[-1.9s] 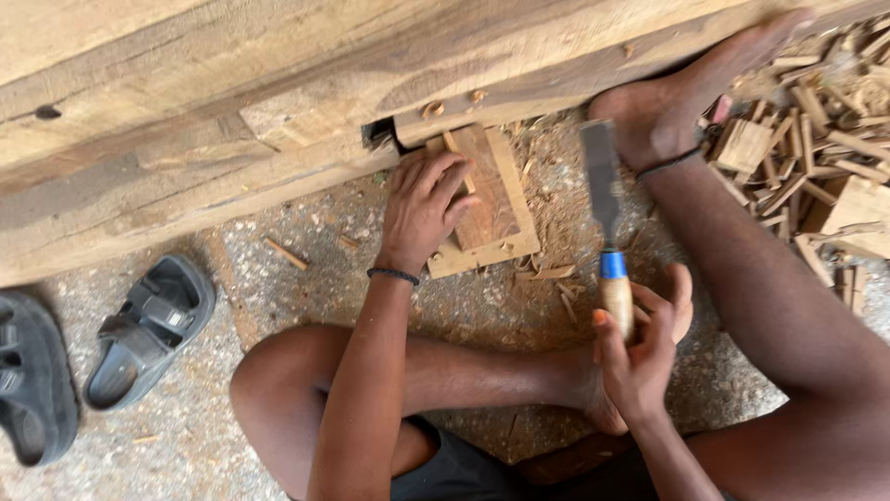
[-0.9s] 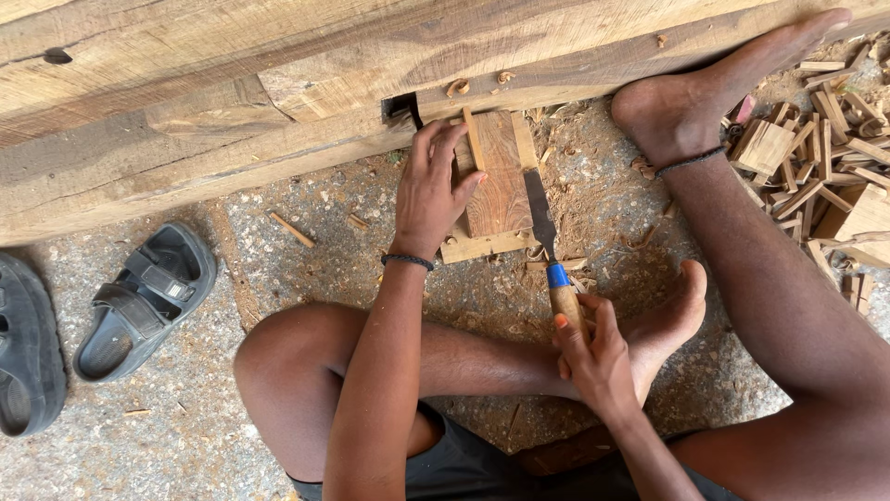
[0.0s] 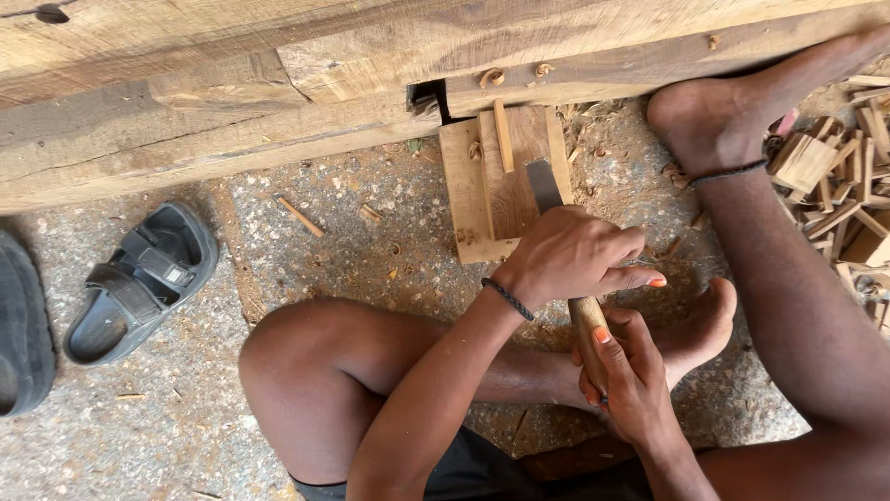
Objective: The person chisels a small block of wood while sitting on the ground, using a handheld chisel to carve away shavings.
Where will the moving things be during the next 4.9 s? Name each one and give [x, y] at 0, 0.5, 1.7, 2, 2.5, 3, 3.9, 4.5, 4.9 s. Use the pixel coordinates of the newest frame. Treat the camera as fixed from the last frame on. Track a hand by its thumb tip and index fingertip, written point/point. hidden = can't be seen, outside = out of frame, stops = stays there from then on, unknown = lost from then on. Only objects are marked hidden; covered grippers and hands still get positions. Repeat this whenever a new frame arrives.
chisel with wooden handle and blue collar: [578, 283] [563, 290] [536, 255] [536, 252] [523, 206] [590, 260] [608, 261] [594, 269] [569, 276]
left hand: [663, 286]/[645, 245] [618, 273]/[579, 269] [613, 201]/[583, 206] [606, 199]/[603, 185] [594, 139]/[577, 140] [668, 216]/[646, 197] [521, 168]/[499, 131] [496, 162]/[480, 161] [516, 163]/[504, 149]
right hand: [605, 328]/[591, 319] [588, 334]/[577, 327] [545, 299]/[542, 297] [549, 291]/[546, 291] [536, 238]/[530, 238] [611, 301]/[595, 297] [616, 307]/[616, 294] [609, 313]/[604, 304] [591, 321]/[579, 319]

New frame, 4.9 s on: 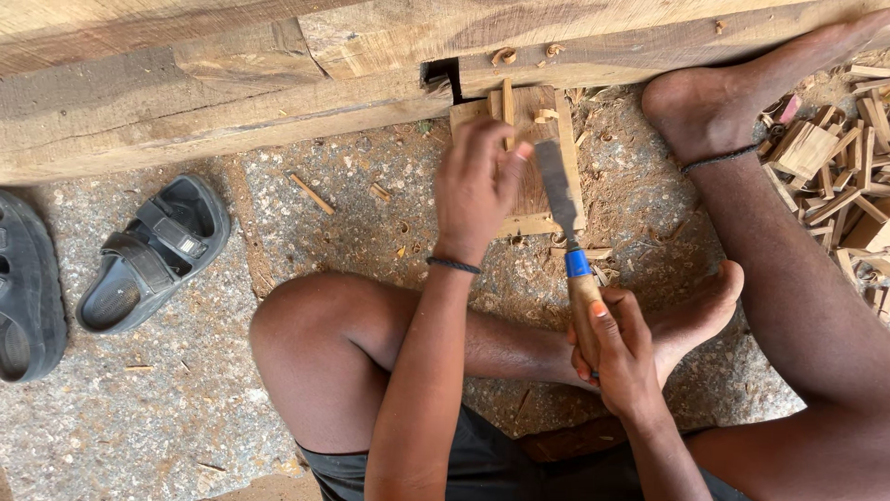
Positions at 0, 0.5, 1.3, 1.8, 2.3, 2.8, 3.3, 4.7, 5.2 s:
chisel with wooden handle and blue collar: [577, 262] [552, 267] [538, 230] [529, 191] [646, 175] [635, 230] [626, 235] [578, 264] [569, 259]
left hand: [528, 148]/[516, 134] [616, 215]/[598, 204] [604, 164]/[590, 161] [593, 118]/[589, 123] [488, 133]/[473, 115] [526, 148]/[507, 112] [531, 149]/[492, 95] [659, 234]/[656, 184] [644, 226]/[623, 205]
right hand: [600, 305]/[586, 304] [574, 305]/[562, 305] [549, 267]/[548, 276] [534, 217]/[531, 227] [637, 218]/[617, 218] [649, 270]/[632, 275] [641, 275]/[628, 280] [603, 300]/[593, 303] [596, 295]/[586, 301]

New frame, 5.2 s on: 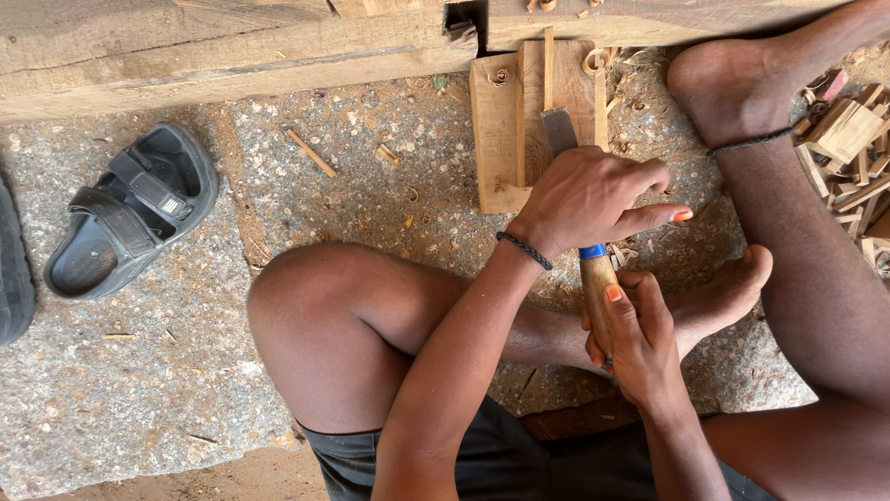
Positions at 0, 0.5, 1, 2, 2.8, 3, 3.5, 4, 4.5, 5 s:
chisel with wooden handle and blue collar: [591, 246] [575, 234] [558, 199] [640, 149] [603, 193] [610, 201] [648, 204] [611, 233] [583, 225] [562, 214]
left hand: [680, 216]/[654, 189] [656, 174]/[638, 171] [648, 120]/[636, 120] [541, 91]/[516, 62] [570, 171]/[524, 75] [553, 141]/[495, 62] [535, 105]/[499, 56] [691, 194]/[685, 131] [675, 185]/[651, 157] [651, 163]/[613, 151]
right hand: [618, 287]/[605, 291] [589, 276]/[582, 279] [568, 226]/[564, 231] [658, 197]/[628, 197] [624, 232]/[616, 239] [631, 241]/[623, 248] [670, 247]/[657, 255] [636, 274]/[625, 283] [611, 264]/[601, 274] [575, 249]/[575, 262]

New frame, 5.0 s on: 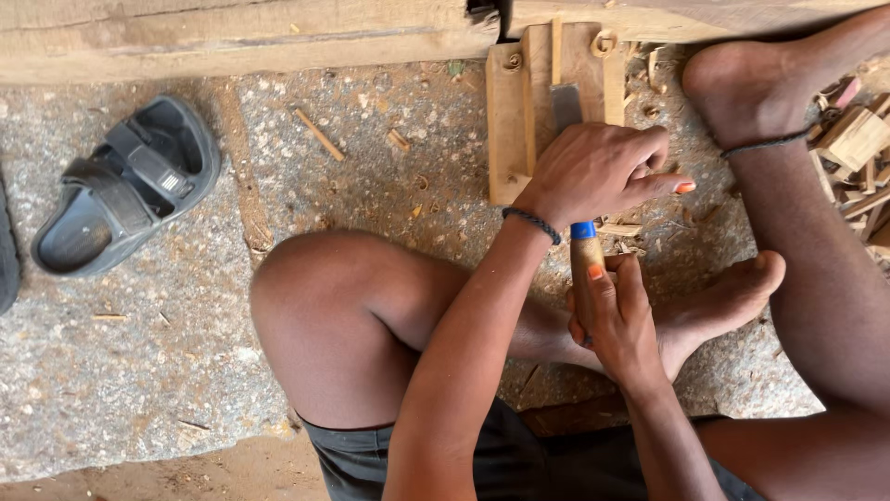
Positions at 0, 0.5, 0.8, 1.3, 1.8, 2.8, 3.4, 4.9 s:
chisel with wooden handle and blue collar: [583, 227] [581, 202] [579, 164] [637, 179] [669, 219] [630, 241] [610, 249] [585, 164]
thin wooden stick: [556, 54] [556, 54] [556, 54] [556, 54] [556, 64] hidden [580, 65] [580, 65]
left hand: [678, 181]/[638, 166] [683, 156]/[638, 142] [691, 112]/[644, 95] [599, 118]/[587, 99] [559, 120]/[547, 70] [642, 152]/[611, 60] [718, 224]/[683, 206] [688, 119]/[627, 115]
right hand: [597, 265]/[593, 277] [595, 236]/[589, 250] [590, 203]/[590, 220] [649, 228]/[635, 234] [680, 271]/[663, 272] [652, 289]/[634, 294] [638, 289]/[621, 300] [597, 194]/[591, 212]

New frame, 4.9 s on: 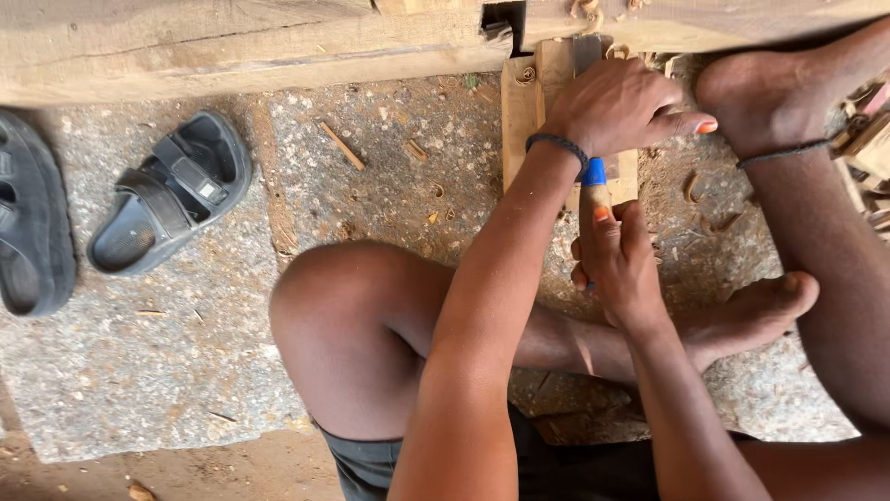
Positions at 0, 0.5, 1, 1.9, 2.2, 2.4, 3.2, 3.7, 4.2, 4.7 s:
chisel with wooden handle and blue collar: [594, 171] [692, 170] [694, 228] [634, 262] [618, 257] [612, 254] [594, 216] [587, 173] [637, 222] [614, 239]
left hand: [702, 124]/[639, 120] [583, 112]/[564, 86] [571, 129]/[556, 94] [720, 236]/[715, 170] [706, 225]/[668, 203] [693, 197]/[676, 186] [676, 149]/[666, 147] [691, 96]/[675, 79] [754, 186]/[694, 181] [709, 198]/[659, 197]
right hand: [605, 203]/[599, 220] [705, 223]/[671, 223] [707, 277]/[689, 280] [655, 308]/[645, 310] [642, 304]/[631, 314] [629, 299]/[627, 310] [597, 264]/[600, 273] [586, 220]/[591, 230] [654, 271]/[645, 278] [626, 289]/[626, 300]

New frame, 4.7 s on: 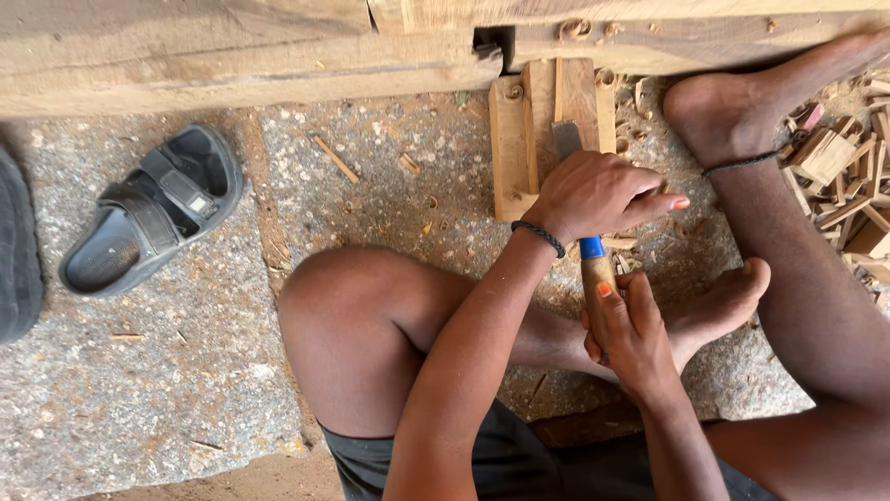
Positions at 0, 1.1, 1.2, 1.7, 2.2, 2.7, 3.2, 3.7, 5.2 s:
chisel with wooden handle and blue collar: [591, 245] [582, 173] [588, 180] [582, 234] [579, 182] [616, 186] [643, 227] [630, 234] [574, 204]
thin wooden stick: [559, 90] [559, 90] [559, 90] [559, 90] [559, 90] [559, 90] [551, 92] [581, 70] [581, 70]
left hand: [669, 207]/[627, 209] [675, 125]/[633, 125] [689, 118]/[648, 121] [667, 195]/[619, 196] [672, 134]/[633, 134] [645, 145]/[634, 135] [553, 142]/[533, 98] [603, 144]/[574, 79] [647, 165]/[623, 157]
right hand: [606, 287]/[606, 299] [587, 211]/[591, 229] [602, 209]/[597, 226] [595, 274]/[596, 284] [589, 219]/[592, 235] [625, 228]/[616, 228] [650, 267]/[639, 274] [647, 274]/[634, 281] [588, 231]/[587, 253]

